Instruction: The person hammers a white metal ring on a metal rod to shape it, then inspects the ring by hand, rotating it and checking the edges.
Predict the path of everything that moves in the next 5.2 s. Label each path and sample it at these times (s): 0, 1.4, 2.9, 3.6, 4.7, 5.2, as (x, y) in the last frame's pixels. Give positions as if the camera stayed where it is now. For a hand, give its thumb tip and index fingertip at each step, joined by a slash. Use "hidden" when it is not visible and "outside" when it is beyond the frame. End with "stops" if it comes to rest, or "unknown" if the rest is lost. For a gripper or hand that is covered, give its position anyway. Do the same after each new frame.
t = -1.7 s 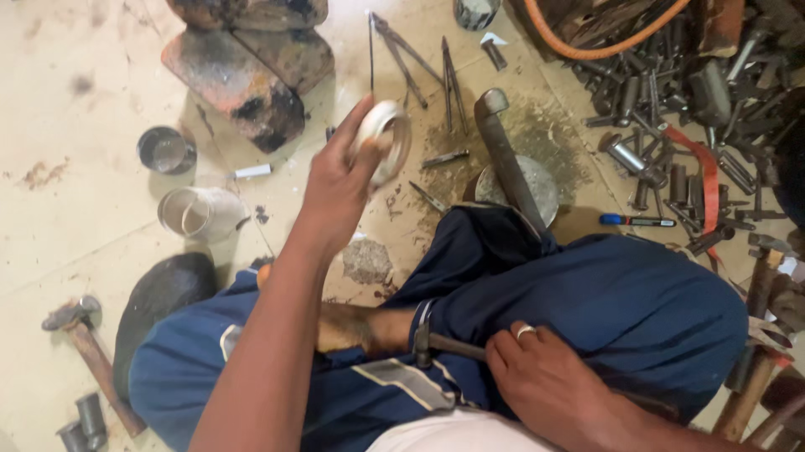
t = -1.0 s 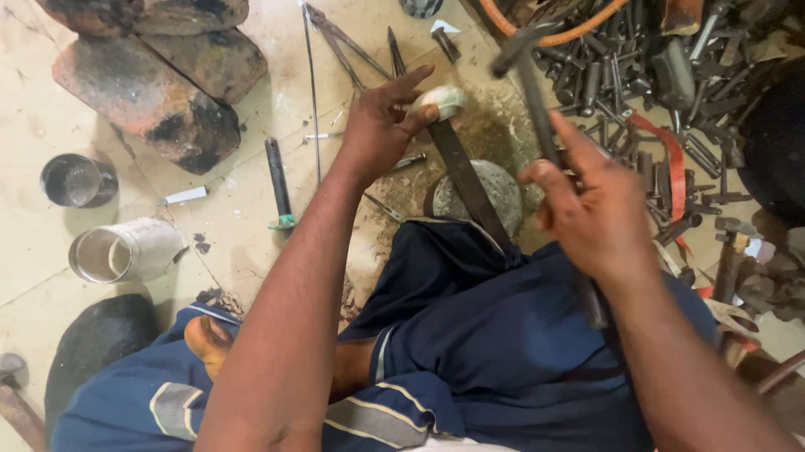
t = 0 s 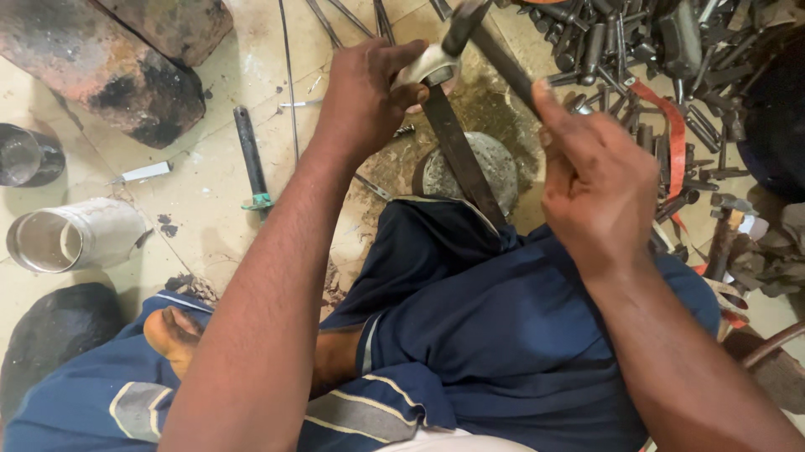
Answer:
white metal ring: (428, 67) (421, 75) (416, 79) (422, 74) (427, 77) (414, 81)
small dark-handled hammer: (501, 63) (497, 70) (486, 86) (492, 83) (516, 59) (480, 88)
left hand: (425, 93)/(420, 43) (414, 107)/(404, 61) (413, 112)/(403, 66) (421, 106)/(414, 55) (414, 115)/(413, 58) (416, 112)/(412, 55)
right hand: (552, 132)/(535, 94) (547, 154)/(528, 102) (544, 163)/(533, 147) (543, 155)/(524, 107) (543, 139)/(530, 81) (535, 150)/(518, 90)

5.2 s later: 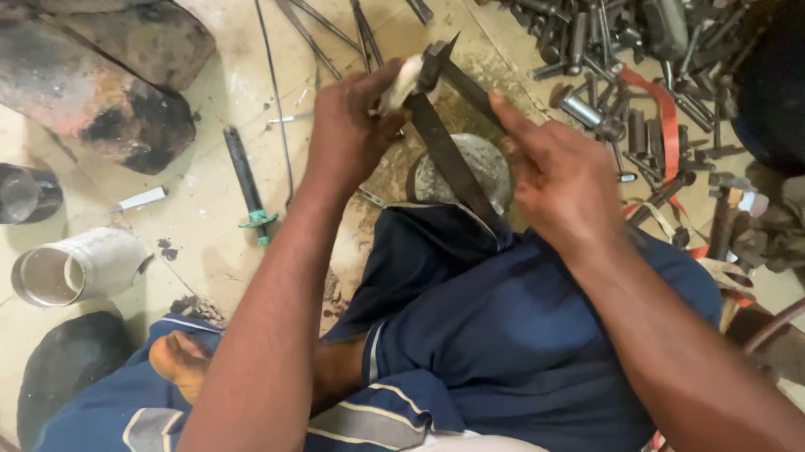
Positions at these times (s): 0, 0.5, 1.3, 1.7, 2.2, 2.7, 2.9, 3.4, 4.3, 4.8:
small dark-handled hammer: (467, 88) (470, 89) (485, 69) (481, 73) (472, 90) (473, 90) (470, 92) (471, 90) (467, 95) (477, 79)
left hand: (406, 116)/(396, 59) (407, 112)/(404, 53) (404, 104)/(408, 49) (410, 105)/(414, 52) (402, 125)/(394, 64) (397, 118)/(398, 56) (396, 115)/(399, 54) (397, 114)/(403, 50) (401, 110)/(411, 56) (403, 122)/(397, 59)
right hand: (527, 144)/(504, 87) (521, 149)/(501, 94) (529, 150)/(508, 90) (533, 154)/(506, 93) (517, 149)/(498, 95) (518, 146)/(504, 90) (529, 161)/(501, 98) (526, 154)/(505, 92) (515, 154)/(492, 97) (523, 154)/(505, 93)

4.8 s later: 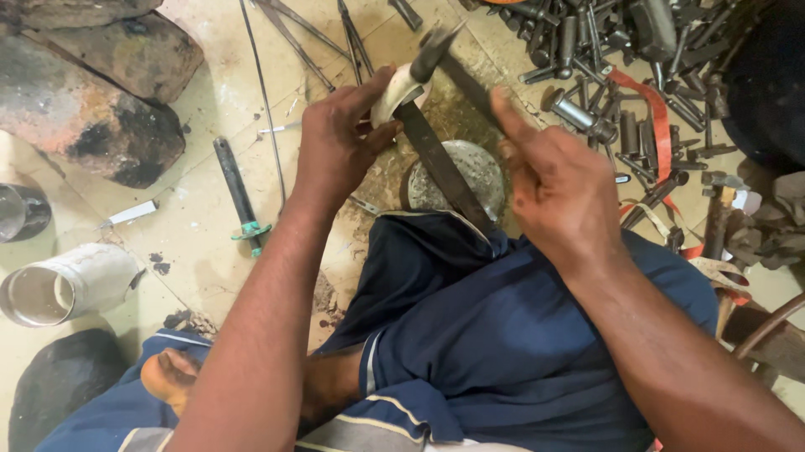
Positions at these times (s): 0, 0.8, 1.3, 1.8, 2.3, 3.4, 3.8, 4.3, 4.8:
small dark-handled hammer: (468, 85) (464, 95) (471, 82) (455, 103) (466, 98) (457, 101) (477, 83) (454, 106) (471, 91)
left hand: (395, 129)/(388, 67) (396, 122)/(397, 56) (401, 114)/(404, 51) (394, 121)/(402, 43) (395, 135)/(390, 67) (389, 132)/(398, 57) (388, 123)/(406, 60) (386, 123)/(405, 72) (396, 129)/(393, 65)
right hand: (515, 159)/(496, 99) (524, 162)/(497, 100) (525, 157)/(494, 102) (504, 163)/(479, 112) (515, 159)/(496, 101) (519, 158)/(492, 103) (523, 161)/(496, 100) (510, 161)/(486, 111) (507, 157)/(492, 105)

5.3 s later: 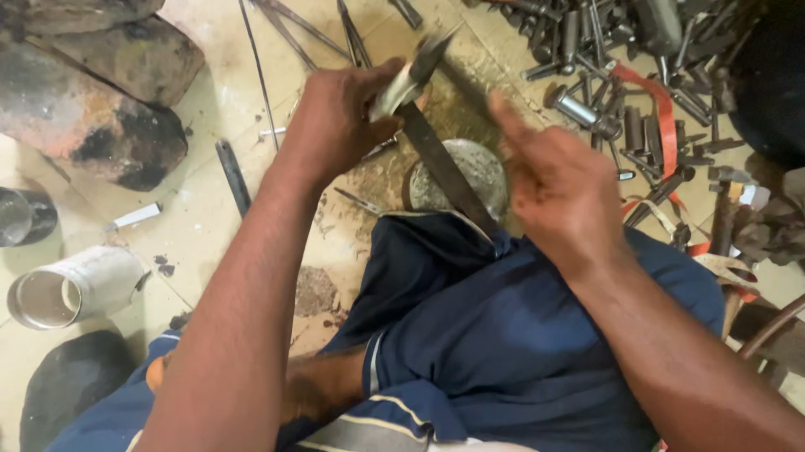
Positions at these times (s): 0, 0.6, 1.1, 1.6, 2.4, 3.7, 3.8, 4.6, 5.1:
small dark-handled hammer: (467, 85) (462, 96) (458, 103) (462, 97) (481, 77) (472, 81) (463, 101) (486, 75) (467, 97)
left hand: (397, 125)/(401, 57) (396, 122)/(402, 58) (393, 131)/(399, 38) (394, 132)/(388, 60) (396, 131)/(400, 53) (398, 139)/(398, 56) (400, 134)/(404, 53) (399, 128)/(415, 56) (403, 137)/(400, 63)
right hand: (522, 161)/(495, 100) (521, 158)/(495, 98) (506, 163)/(483, 110) (512, 159)/(491, 100) (524, 156)/(500, 100) (512, 156)/(497, 100) (510, 155)/(490, 104) (524, 154)/(503, 98) (509, 155)/(497, 102)

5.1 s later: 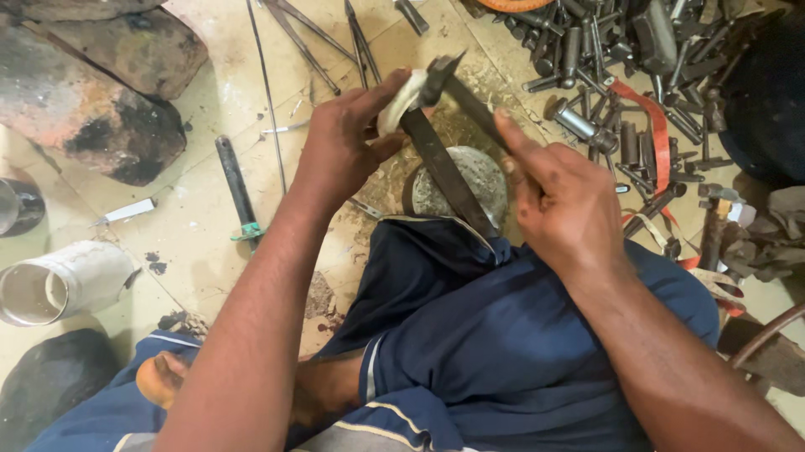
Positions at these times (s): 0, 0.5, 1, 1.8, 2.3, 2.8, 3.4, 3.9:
small dark-handled hammer: (472, 107) (483, 94) (487, 88) (479, 98) (489, 88) (480, 91) (469, 108) (487, 91)
left hand: (404, 142)/(405, 69) (397, 139)/(415, 60) (398, 128)/(421, 54) (405, 144)/(405, 66) (397, 138)/(417, 61) (395, 126)/(425, 60) (405, 145)/(402, 58) (401, 137)/(413, 61)
right hand: (510, 165)/(501, 113) (528, 163)/(507, 109) (523, 159)/(503, 108) (515, 162)/(506, 109) (526, 162)/(508, 107) (520, 163)/(506, 107) (509, 167)/(495, 114) (519, 155)/(512, 108)

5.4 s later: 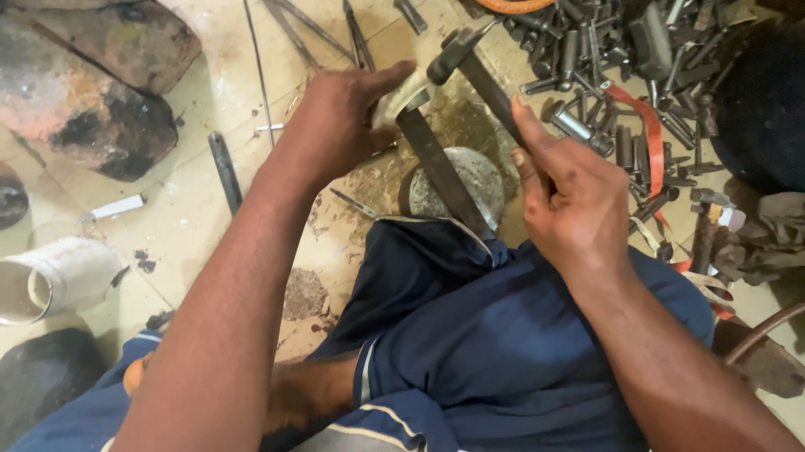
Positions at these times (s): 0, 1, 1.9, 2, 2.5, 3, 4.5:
white metal ring: (405, 99) (397, 101) (403, 98) (406, 98) (405, 93) (406, 88) (405, 403)
small dark-handled hammer: (488, 89) (471, 108) (471, 104) (485, 90) (464, 112) (523, 74) (574, 242)
left hand: (393, 137)/(412, 57) (400, 151)/(398, 40) (391, 142)/(421, 49) (388, 135)/(424, 53) (390, 133)/(424, 61) (385, 123)/(416, 55) outside/(375, 355)
right hand: (519, 161)/(507, 109) (510, 169)/(500, 114) (515, 161)/(505, 107) (514, 155)/(506, 103) (519, 171)/(495, 118) (540, 137)/(553, 87) outside/(418, 331)

